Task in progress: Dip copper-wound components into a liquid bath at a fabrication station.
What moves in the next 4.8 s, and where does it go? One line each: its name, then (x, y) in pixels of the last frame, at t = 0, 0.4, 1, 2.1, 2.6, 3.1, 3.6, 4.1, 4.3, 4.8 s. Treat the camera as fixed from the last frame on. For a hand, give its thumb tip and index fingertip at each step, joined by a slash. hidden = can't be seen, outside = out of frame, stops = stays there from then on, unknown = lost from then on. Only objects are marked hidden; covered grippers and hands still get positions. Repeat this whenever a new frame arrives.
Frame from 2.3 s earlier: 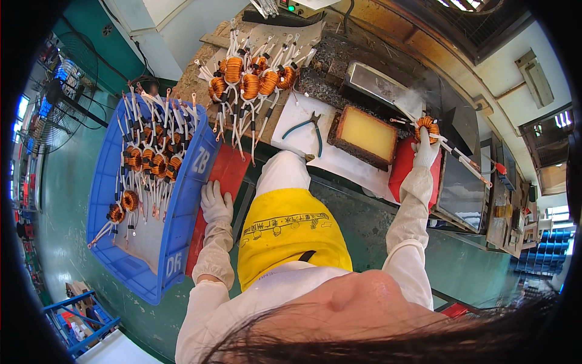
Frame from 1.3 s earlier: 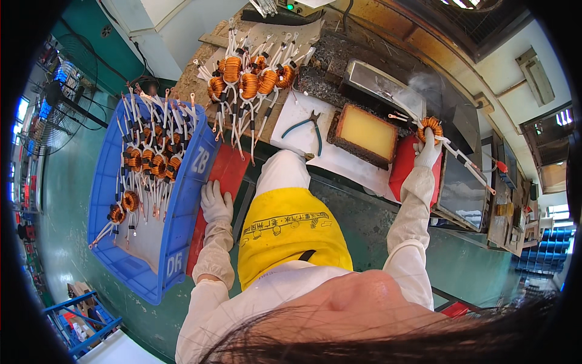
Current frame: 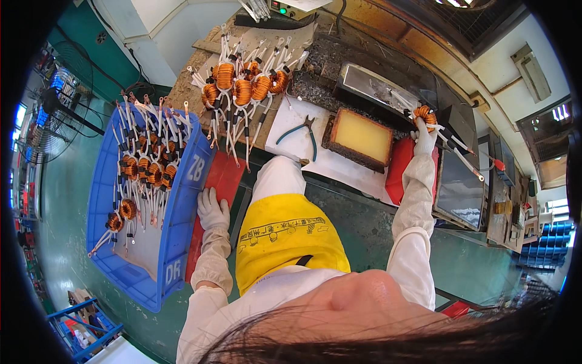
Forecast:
copper-wound toroidal coil with white leads: (424, 117) (423, 117) (424, 118) (427, 120) (430, 121) (432, 122) (440, 115) (422, 100) stops
right hand: (420, 117)/(425, 116) (419, 117)/(425, 116) (419, 118)/(425, 117) (422, 120)/(428, 120) (424, 121)/(430, 122) (425, 121)/(432, 122) (434, 117)/(440, 117) (418, 105)/(424, 102) (415, 104)/(420, 98) (416, 107)/(421, 98)

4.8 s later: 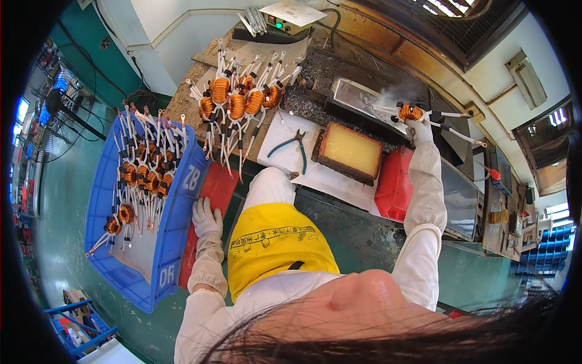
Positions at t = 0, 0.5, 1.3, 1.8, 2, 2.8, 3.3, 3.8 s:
copper-wound toroidal coil with white leads: (410, 113) (426, 118) (451, 145) (441, 179) (425, 179) (359, 162) (264, 95) (251, 84)
right hand: (407, 119)/(412, 110) (423, 124)/(430, 114) (445, 149)/(448, 148) (449, 184)/(443, 170) (437, 187)/(432, 173) (371, 168)/(359, 163) (386, 163)/(375, 157) (412, 172)/(411, 168)

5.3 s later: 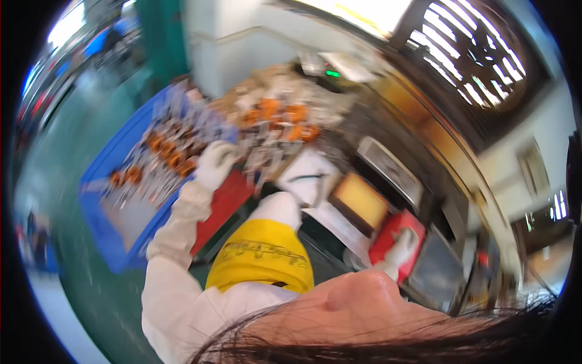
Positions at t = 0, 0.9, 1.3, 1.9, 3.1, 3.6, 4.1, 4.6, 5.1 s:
copper-wound toroidal coil with white leads: (117, 179) (126, 169) (126, 170) (130, 166) (136, 129) (256, 211) (300, 219) (294, 226) (295, 228)
left hand: (236, 156)/(237, 152) (132, 160)/(127, 164) (120, 165)/(116, 170) (134, 163)/(130, 165) (130, 130)/(132, 135) (263, 203)/(261, 202) (252, 201)/(253, 186) (271, 217)/(279, 204) (266, 213)/(278, 207)
right hand: (410, 233)/(411, 229) (419, 234)/(420, 232) (418, 225)/(419, 223) (369, 162)/(370, 160) (415, 220)/(417, 218) (273, 217)/(280, 204) (304, 226)/(308, 211) (295, 233)/(308, 215) (303, 234)/(299, 218)

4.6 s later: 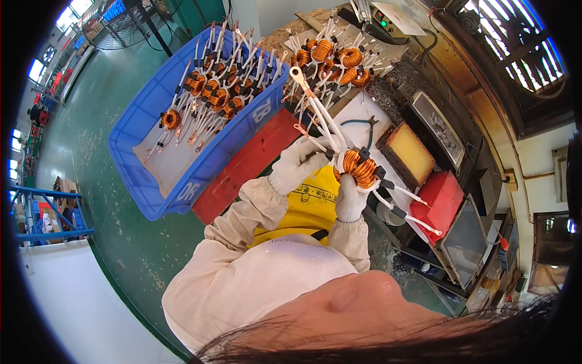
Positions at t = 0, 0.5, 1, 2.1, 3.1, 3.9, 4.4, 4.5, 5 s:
copper-wound toroidal coil with white leads: (356, 167) (361, 169) (365, 175) (452, 191) (446, 186) (460, 183) (461, 177) stops
left hand: (321, 158)/(328, 144) (319, 153)/(330, 147) (275, 125)/(288, 123) (269, 150)/(269, 135) (268, 148)/(267, 135) unknown
right hand: (344, 175)/(357, 158) (355, 177)/(349, 160) (352, 182)/(362, 168) (451, 191)/(455, 189) (445, 186)/(450, 185) (462, 181)/(461, 183) (463, 174)/(461, 177) stops

